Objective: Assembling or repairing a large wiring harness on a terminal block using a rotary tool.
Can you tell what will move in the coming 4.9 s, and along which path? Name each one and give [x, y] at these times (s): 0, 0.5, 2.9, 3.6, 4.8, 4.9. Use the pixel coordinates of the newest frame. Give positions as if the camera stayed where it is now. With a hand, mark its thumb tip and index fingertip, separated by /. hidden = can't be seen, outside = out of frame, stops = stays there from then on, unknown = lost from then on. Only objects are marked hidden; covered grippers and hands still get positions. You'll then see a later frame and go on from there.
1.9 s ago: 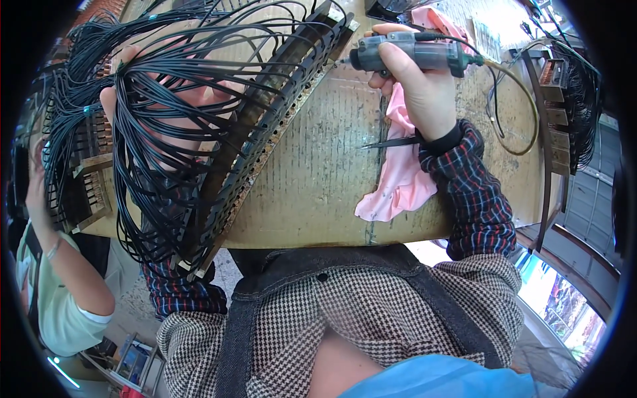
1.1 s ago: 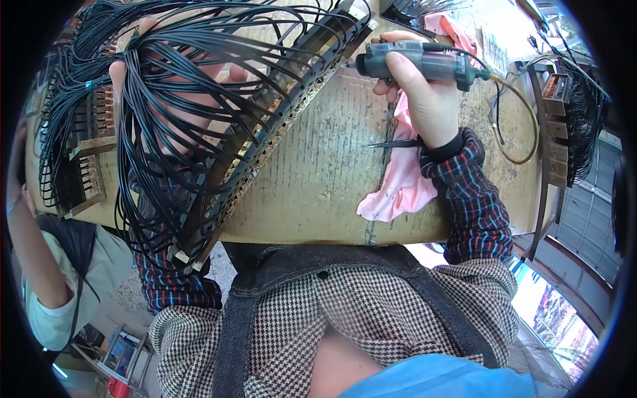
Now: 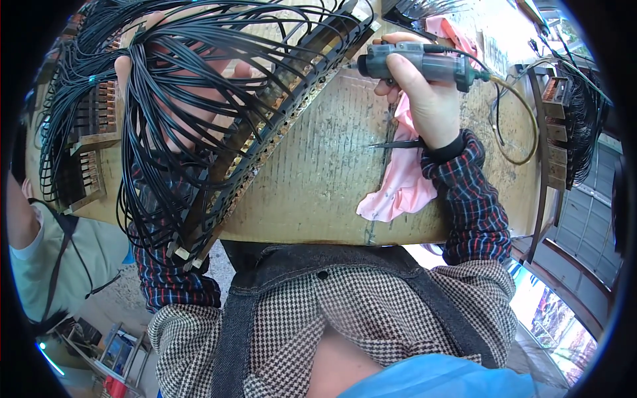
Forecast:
grey-green corded rotary tool: [418, 66] [416, 66] [409, 76] [411, 77] [408, 72] [401, 69]
left hand: [115, 76]/[182, 26] [116, 63]/[173, 17] unknown
right hand: [393, 59]/[385, 39] [394, 59]/[384, 40] [374, 77]/[371, 50] [380, 75]/[374, 47] [377, 75]/[372, 50] [373, 76]/[369, 49]

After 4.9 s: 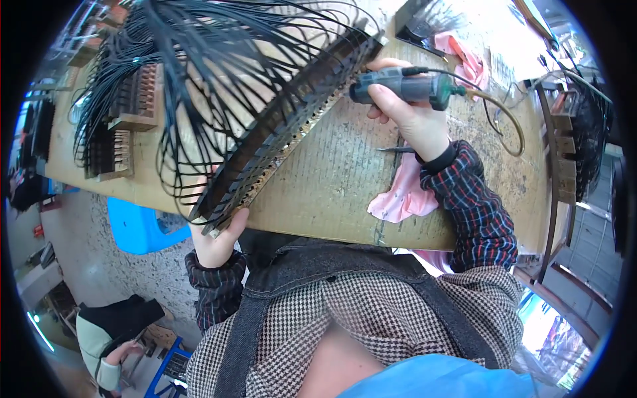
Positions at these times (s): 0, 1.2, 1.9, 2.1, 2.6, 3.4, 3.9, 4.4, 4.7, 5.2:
long terminal block with black wiring harness: [278, 125] [348, 102] stops
grey-green corded rotary tool: [403, 88] [454, 79] [456, 79] [456, 78] [460, 82] [461, 95] [453, 95] [448, 97] stops
right hand: [378, 93]/[377, 70] [430, 73]/[430, 56] [434, 73]/[434, 57] [432, 74]/[432, 57] [436, 76]/[436, 59] [435, 87]/[437, 74] [433, 84]/[430, 67] [421, 91]/[423, 76] stops

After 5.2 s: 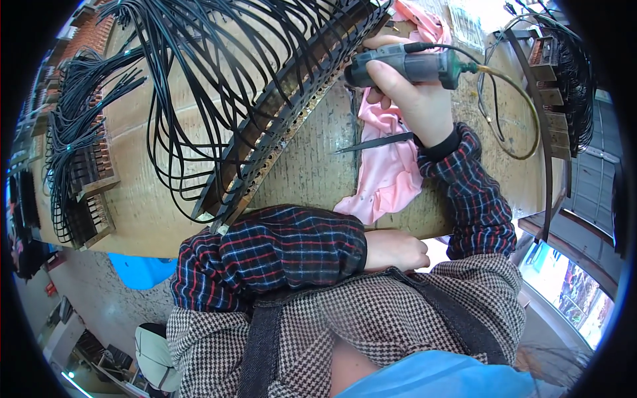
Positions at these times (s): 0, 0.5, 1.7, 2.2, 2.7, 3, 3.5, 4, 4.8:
grey-green corded rotary tool: [404, 68] [403, 69] [404, 67] [409, 71] [396, 78] [397, 78] [389, 85] [392, 83] [405, 69]
right hand: [371, 69]/[368, 51] [369, 69]/[366, 51] [371, 68]/[368, 50] [378, 70]/[371, 45] [359, 85]/[359, 61] [359, 85]/[359, 61] [352, 94]/[351, 70] [354, 92]/[352, 68] [373, 70]/[368, 52]

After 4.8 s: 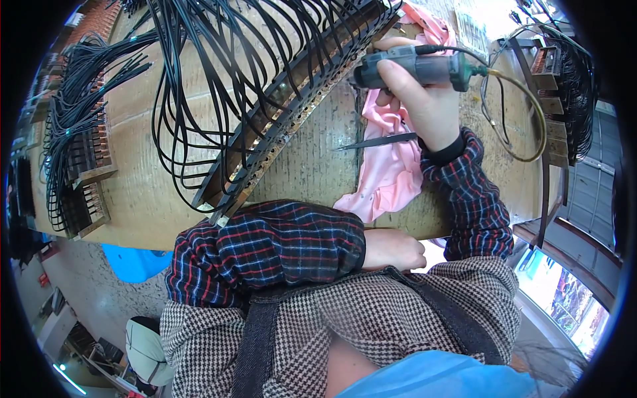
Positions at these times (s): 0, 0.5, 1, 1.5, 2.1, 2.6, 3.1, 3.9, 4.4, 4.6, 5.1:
grey-green corded rotary tool: [413, 70] [415, 70] [418, 71] [395, 90] [396, 89] [391, 98] [392, 98] [386, 104] [385, 109] [382, 107] [383, 102]
left hand: [411, 270]/[415, 266] [410, 271]/[415, 267] [410, 270]/[416, 265] [413, 267]/[418, 264] [411, 270]/[420, 263] [416, 265]/[420, 263] [415, 266]/[419, 263] [414, 267]/[421, 262] [415, 267]/[421, 260] [415, 268]/[420, 260] [384, 268]/[403, 251]

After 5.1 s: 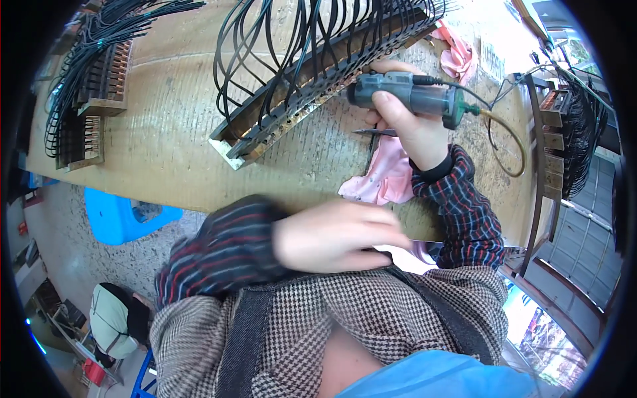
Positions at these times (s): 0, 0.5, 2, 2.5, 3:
long terminal block with black wiring harness: [320, 76] [346, 70] [351, 69] [357, 70] hidden
grey-green corded rotary tool: [406, 98] [434, 90] [430, 91] stops
left hand: [375, 258]/[397, 243] [289, 146]/[246, 93] [300, 141]/[253, 88] [304, 142]/[257, 87] unknown
right hand: [375, 98]/[375, 72] [414, 80]/[411, 62] [409, 81]/[405, 60] [396, 89]/[396, 67] [398, 87]/[399, 67]

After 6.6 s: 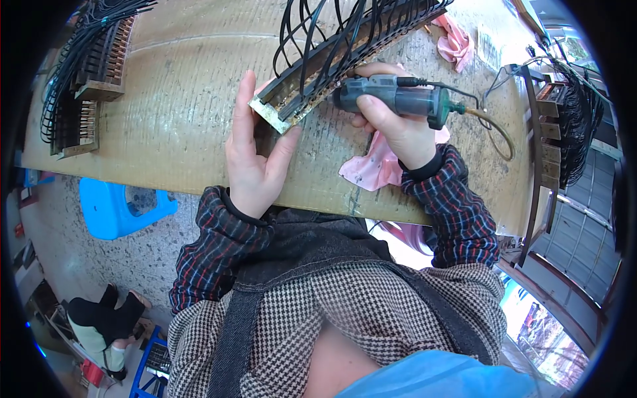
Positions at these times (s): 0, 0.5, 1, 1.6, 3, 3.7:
long terminal block with black wiring harness: [346, 55] hidden hidden [348, 49] [278, 52] [276, 61]
right hand: [360, 101]/[358, 75] [365, 99]/[362, 71] [357, 103]/[354, 72] [348, 112]/[346, 82] unknown

